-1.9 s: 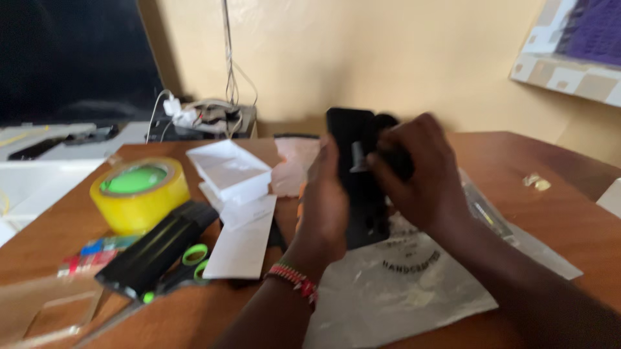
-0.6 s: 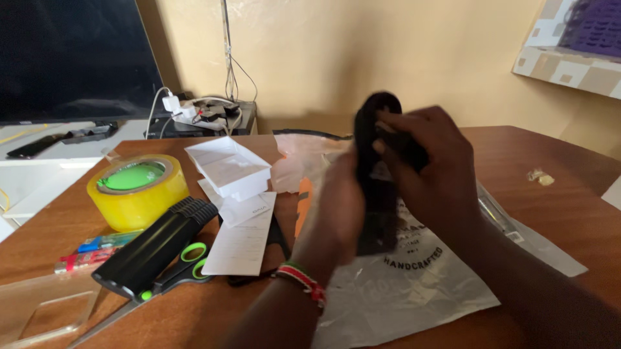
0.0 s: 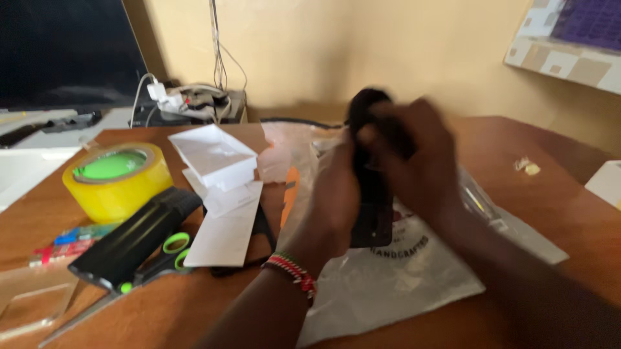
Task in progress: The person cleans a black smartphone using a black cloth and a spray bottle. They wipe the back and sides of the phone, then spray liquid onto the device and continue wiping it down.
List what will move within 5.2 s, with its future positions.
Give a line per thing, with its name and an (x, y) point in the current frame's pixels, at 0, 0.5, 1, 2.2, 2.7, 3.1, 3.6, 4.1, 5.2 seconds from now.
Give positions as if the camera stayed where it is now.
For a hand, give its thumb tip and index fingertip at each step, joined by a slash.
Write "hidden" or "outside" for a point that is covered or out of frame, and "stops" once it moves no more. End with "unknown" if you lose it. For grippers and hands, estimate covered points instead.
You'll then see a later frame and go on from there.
black smartphone: (371, 184) (380, 179) (374, 187) (336, 157) (337, 166) (335, 164) (333, 164) (332, 168) (328, 168)
black cloth: (376, 124) (397, 124) (391, 124) (358, 159) (355, 167) (375, 128) (344, 146) (342, 154) (345, 172)
left hand: (342, 137)/(374, 150) (349, 136)/(381, 153) (348, 136)/(377, 155) (301, 125)/(332, 125) (304, 131)/(337, 129) (303, 130)/(335, 131) (293, 127)/(333, 126) (289, 117)/(339, 118) (270, 110)/(325, 102)
right hand: (366, 133)/(381, 112) (379, 125)/(398, 120) (375, 130)/(391, 131) (344, 168)/(358, 161) (343, 171)/(354, 162) (367, 142)/(373, 140) (347, 170)/(340, 120) (341, 185)/(337, 129) (343, 208)/(334, 134)

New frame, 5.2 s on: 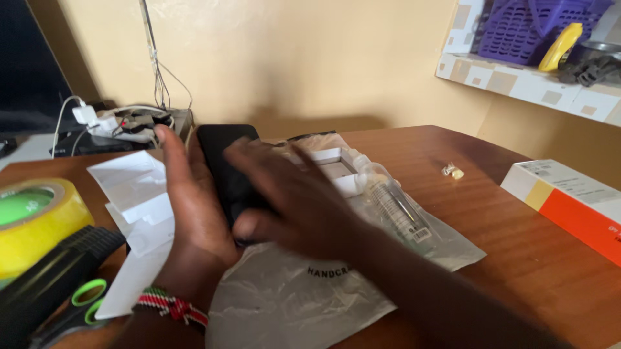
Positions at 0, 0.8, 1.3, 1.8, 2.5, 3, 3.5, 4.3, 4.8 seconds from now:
black smartphone: (235, 184) (251, 183) (255, 189) (254, 185) (248, 190) (242, 172) (214, 155) (262, 112) (279, 136)
black cloth: (248, 189) (278, 193) (282, 193) (279, 176) (268, 212) (283, 152) (261, 164) (286, 132) (335, 122)
left hand: (154, 127)/(229, 115) (160, 131)/(221, 114) (167, 131)/(232, 119) (156, 128)/(240, 117) (165, 132)/(240, 120) (226, 146)/(211, 115) (215, 137)/(150, 138) (249, 141)/(249, 120) (254, 158)/(258, 151)
right hand: (241, 229)/(239, 149) (264, 213)/(241, 182) (281, 210)/(255, 166) (269, 208)/(243, 152) (262, 223)/(233, 184) (274, 172)/(259, 136) (268, 197)/(253, 160) (295, 159)/(291, 116) (319, 133)/(307, 106)

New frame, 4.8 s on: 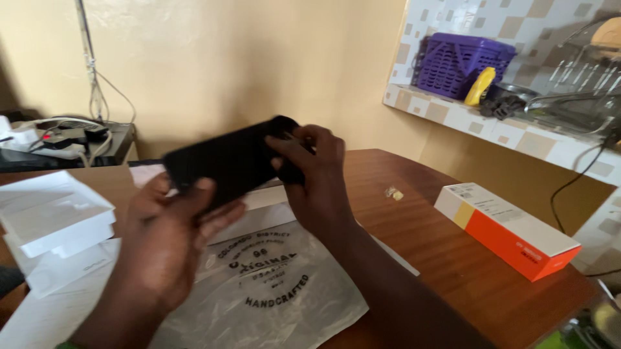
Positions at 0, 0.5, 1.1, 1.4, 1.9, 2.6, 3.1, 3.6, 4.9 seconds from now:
black smartphone: (231, 163) (243, 163) (219, 171) (224, 153) (224, 178) (238, 178) (230, 187) (244, 186) (225, 182)
black cloth: (288, 150) (199, 182) (238, 148) (184, 174) (256, 157) (209, 184) (239, 174) (290, 157) (283, 163)
left hand: (203, 185)/(209, 177) (224, 191)/(223, 158) (206, 178)/(207, 154) (206, 183)/(216, 152) (215, 188)/(219, 159) (228, 199)/(236, 197) (227, 202)/(236, 180) (228, 193)/(233, 174) (212, 181)/(218, 168)
right hand: (273, 161)/(260, 135) (234, 219)/(205, 186) (259, 179)/(222, 143) (254, 216)/(206, 177) (257, 184)/(236, 150) (252, 203)/(228, 179) (246, 194)/(234, 165) (265, 173)/(256, 151) (278, 175)/(278, 146)

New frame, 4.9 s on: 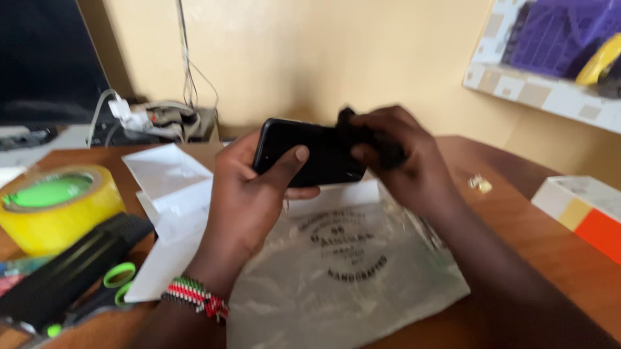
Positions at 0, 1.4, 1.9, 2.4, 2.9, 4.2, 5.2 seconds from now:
black smartphone: (312, 153) (300, 143) (291, 148) (296, 150) (298, 141) (236, 145) (291, 148)
black cloth: (367, 138) (331, 129) (303, 134) (317, 134) (324, 124) (249, 200) (304, 181)
left hand: (302, 151)/(305, 140) (306, 157)/(309, 131) (300, 165)/(304, 144) (304, 155)/(306, 129) (309, 155)/(311, 138) (205, 111)/(244, 125) (226, 127)/(289, 125)
right hand: (361, 150)/(362, 120) (324, 147)/(319, 106) (327, 164)/(303, 126) (328, 157)/(307, 106) (324, 155)/(300, 105) (255, 241)/(243, 180) (288, 189)/(296, 159)

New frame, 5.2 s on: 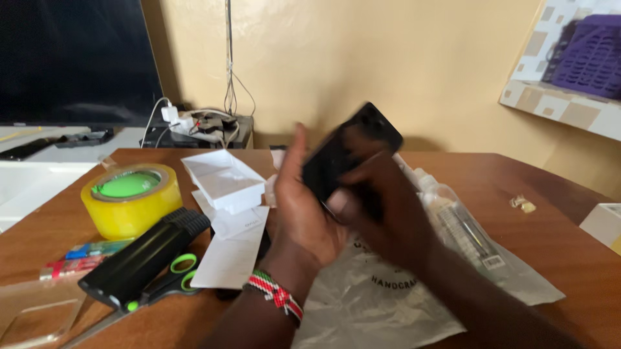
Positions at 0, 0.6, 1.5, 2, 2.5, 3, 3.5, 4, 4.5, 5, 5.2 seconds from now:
black smartphone: (349, 153) (339, 151) (332, 149) (343, 173) (362, 159) (380, 180) (344, 155) (351, 168) (340, 161) (328, 155) (336, 153)
black cloth: (359, 184) (353, 167) (346, 175) (388, 166) (420, 158) (444, 151) (370, 176) (341, 181) (410, 159) (361, 158) (343, 168)
left hand: (293, 132)/(349, 133) (291, 131)/(323, 131) (294, 129)/(322, 135) (303, 155)/(329, 145) (291, 127)/(348, 152) (337, 139)/(374, 150) (284, 131)/(330, 124) (306, 153)/(328, 144) (300, 150)/(318, 134) (292, 136)/(318, 129) (288, 141)/(325, 136)
right hand: (344, 191)/(353, 164) (344, 191)/(331, 158) (360, 204)/(333, 178) (386, 186)/(376, 156) (409, 159)/(406, 148) (422, 144)/(420, 148) (369, 168)/(358, 148) (356, 205)/(331, 168) (419, 151)/(412, 143) (345, 209)/(329, 173) (340, 224)/(317, 196)

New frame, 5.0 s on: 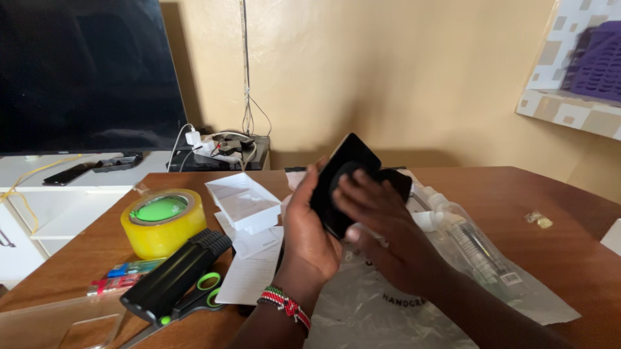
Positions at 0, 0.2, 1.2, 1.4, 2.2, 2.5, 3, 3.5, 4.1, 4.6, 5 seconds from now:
black smartphone: (343, 184) (350, 182) (355, 183) (346, 176) (307, 150) (367, 167) (320, 174) (364, 201) (371, 196) (351, 194) (360, 205)
black cloth: (374, 186) (357, 196) (366, 172) (378, 169) (469, 173) (399, 174) (342, 222) (423, 199) (419, 169) (421, 180) (387, 234)
left hand: (309, 169)/(333, 161) (307, 172)/(340, 167) (310, 166)/(340, 162) (300, 161)/(337, 154) (297, 160)/(292, 145) (358, 184)/(354, 157) (315, 169)/(342, 178) (348, 197)/(368, 191) (350, 186)/(375, 181) (325, 192)/(350, 184) (321, 186)/(341, 187)
right hand: (360, 234)/(345, 200) (355, 247)/(334, 221) (352, 198)/(334, 165) (373, 184)/(364, 177) (521, 139)/(493, 132) (398, 176)/(408, 136) (347, 244)/(341, 215) (442, 156)/(413, 151) (415, 174)/(426, 144) (409, 190)/(415, 156) (369, 236)/(361, 207)

